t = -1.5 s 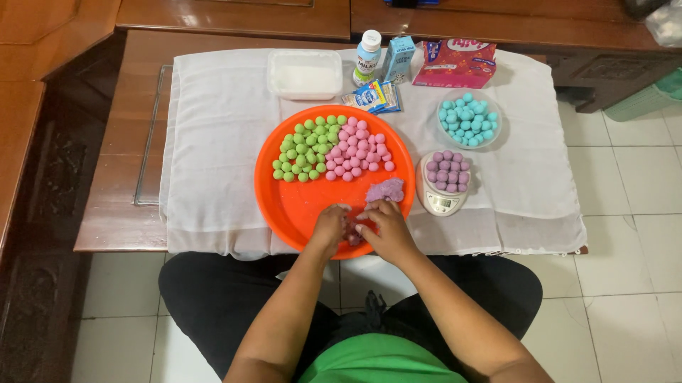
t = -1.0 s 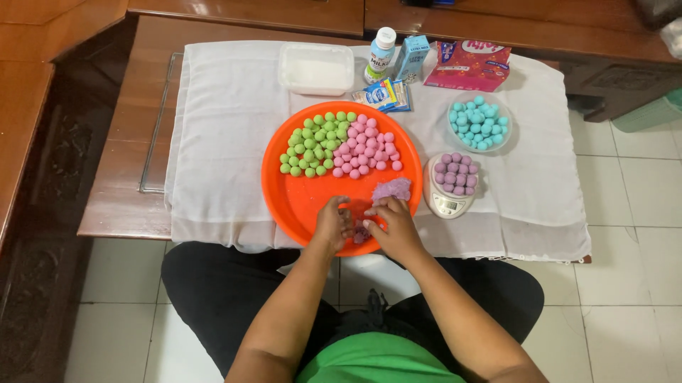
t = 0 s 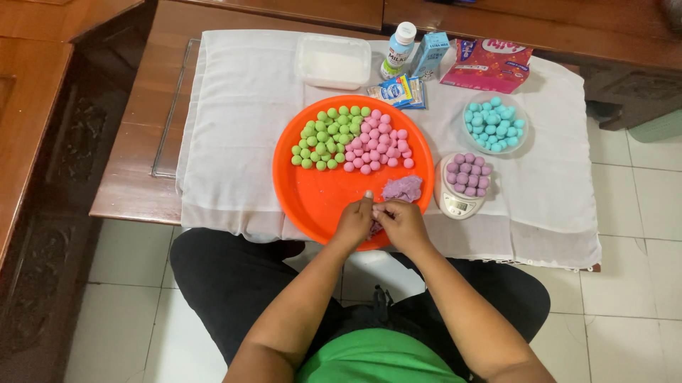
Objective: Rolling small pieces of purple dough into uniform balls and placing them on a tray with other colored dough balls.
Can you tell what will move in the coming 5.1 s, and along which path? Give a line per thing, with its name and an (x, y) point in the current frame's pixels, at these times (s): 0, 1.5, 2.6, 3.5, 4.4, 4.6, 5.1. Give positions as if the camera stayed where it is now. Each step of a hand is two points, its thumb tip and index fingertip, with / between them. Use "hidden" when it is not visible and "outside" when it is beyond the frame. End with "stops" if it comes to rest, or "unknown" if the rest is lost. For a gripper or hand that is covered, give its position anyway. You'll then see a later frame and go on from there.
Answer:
small purple dough ball: (375, 220) (348, 217) (365, 213) (368, 204) (375, 201) (376, 201) (372, 198)
left hand: (368, 196)/(377, 216) (344, 184)/(353, 184) (359, 199)/(360, 184) (357, 180)/(372, 200) (373, 198)/(375, 197) (374, 196)/(376, 200) (364, 186)/(369, 196)
right hand: (376, 216)/(374, 210) (360, 221)/(369, 221) (377, 226)/(378, 218) (368, 215)/(372, 195) (381, 207)/(380, 197) (382, 204)/(382, 199) (377, 206)/(380, 191)

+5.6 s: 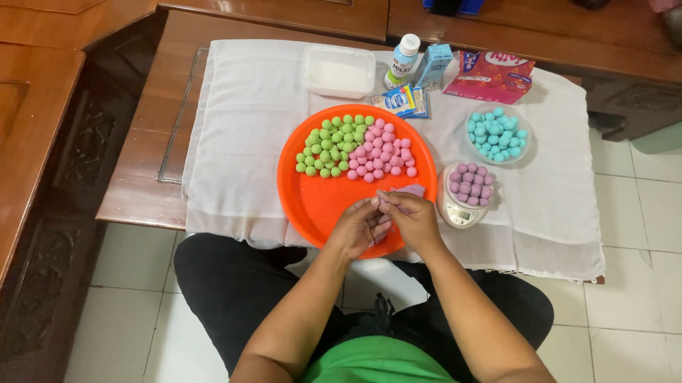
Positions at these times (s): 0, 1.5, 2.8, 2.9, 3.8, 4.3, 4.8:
right hand: (380, 207)/(380, 200) (378, 201)/(379, 188) (380, 208)/(381, 194) (380, 207)/(381, 196) (374, 211)/(381, 198) (385, 202)/(390, 186) (386, 202)/(385, 195)

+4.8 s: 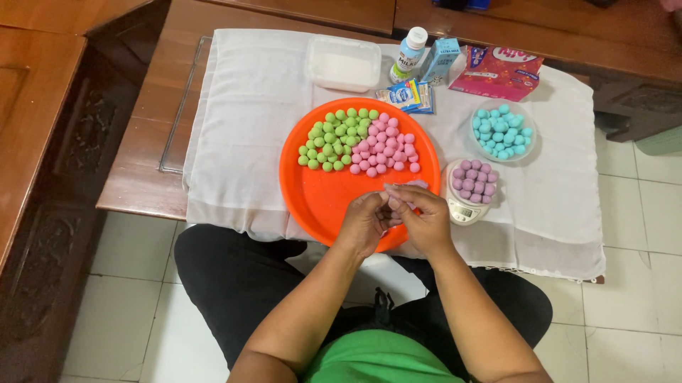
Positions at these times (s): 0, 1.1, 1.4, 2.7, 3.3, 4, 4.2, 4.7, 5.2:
small purple dough ball: (390, 199) (467, 168) (473, 173) (466, 178) stops
left hand: (386, 191)/(386, 200) (367, 184)/(389, 196) (369, 187)/(379, 197) (364, 200)/(363, 217) (359, 191)/(369, 206) (360, 191)/(363, 206) (362, 195)/(362, 211) (356, 186)/(369, 217) (369, 197)/(375, 211)
right hand: (391, 199)/(391, 192) (469, 165)/(479, 150) (475, 175)/(488, 157) (380, 240)/(376, 236) (372, 221)/(368, 211) (374, 224)/(388, 225) (378, 220)/(384, 222) (374, 225)/(373, 214) (375, 232)/(370, 220)

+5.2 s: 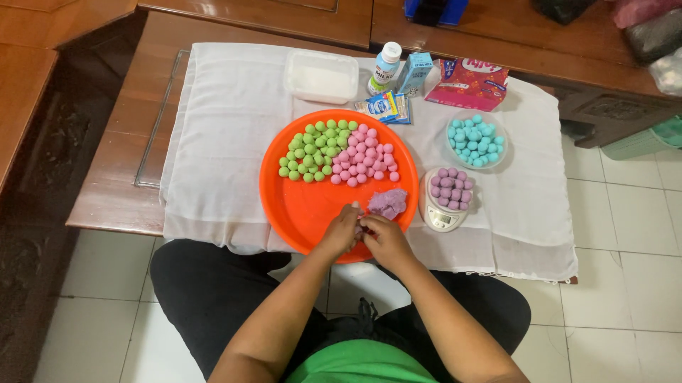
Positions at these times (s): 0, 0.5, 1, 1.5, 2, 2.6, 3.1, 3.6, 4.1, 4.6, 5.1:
small purple dough ball: (361, 222) (362, 228) (365, 232) (352, 221) (346, 216) (302, 208) (313, 208) (351, 218) (354, 218) (364, 220) (351, 223)
left hand: (355, 203)/(362, 217) (356, 210)/(362, 230) (361, 221)/(364, 230) (348, 203)/(354, 223) (341, 202)/(346, 212) (291, 192)/(302, 210) (307, 193)/(311, 210) (354, 222)/(359, 215) (351, 205)/(352, 202) (360, 203)/(365, 216) (354, 198)/(355, 203)
right hand: (362, 237)/(357, 225) (363, 232)/(360, 223) (374, 230)/(373, 220) (372, 227)/(372, 222) (372, 224)/(369, 220) (342, 224)/(335, 208) (345, 251)/(349, 250) (362, 231)/(368, 229) (371, 225)/(376, 227) stops

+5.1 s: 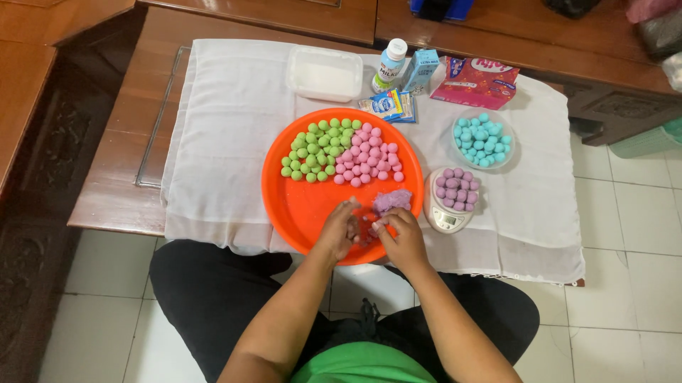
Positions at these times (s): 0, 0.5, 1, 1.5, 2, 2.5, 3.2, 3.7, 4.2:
small purple dough ball: (353, 226) (361, 220) (367, 226) (359, 228) (350, 230) (359, 224) (366, 228) (360, 224) (353, 221)
left hand: (355, 200)/(356, 205) (353, 197)/(365, 222) (363, 207)/(369, 230) (348, 210)/(353, 232) (349, 204)/(360, 211) (353, 198)/(364, 224) (360, 208)/(370, 231) (346, 213)/(352, 229) (345, 197)/(359, 215)
right hand: (375, 224)/(378, 226) (375, 223)/(376, 217) (369, 231)/(367, 224) (374, 241)/(374, 236) (370, 236)/(377, 234) (372, 226)/(372, 221) (365, 231)/(364, 224) (367, 230)/(377, 237) (360, 240)/(361, 235)

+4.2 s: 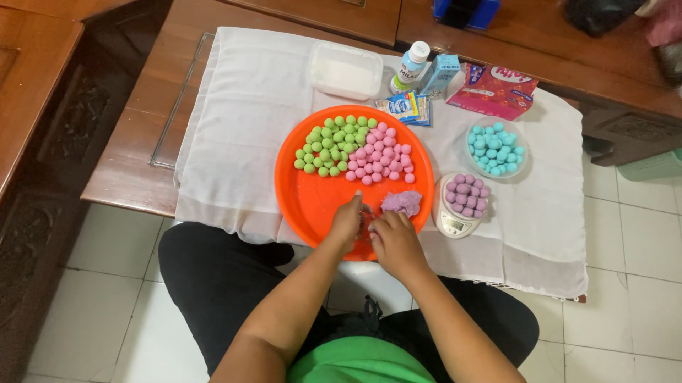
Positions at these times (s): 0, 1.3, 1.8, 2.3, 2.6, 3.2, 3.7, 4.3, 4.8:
small purple dough ball: (364, 216) (364, 225) (368, 218) (388, 214) (388, 212) stops
left hand: (358, 192)/(370, 211) (363, 213)/(366, 200) (364, 198)/(370, 213) (383, 206)/(388, 213) (384, 206)/(386, 212) (378, 207)/(380, 213) (373, 197)/(379, 212) (381, 201)/(384, 212) (384, 206)/(385, 213)
right hand: (371, 235)/(372, 230) (386, 233)/(389, 232) (388, 224)/(390, 222) (389, 218)/(388, 206) (385, 216)/(386, 205) (383, 215)/(380, 206) (380, 215)/(379, 202) (384, 214)/(385, 201) (383, 214)/(386, 205)

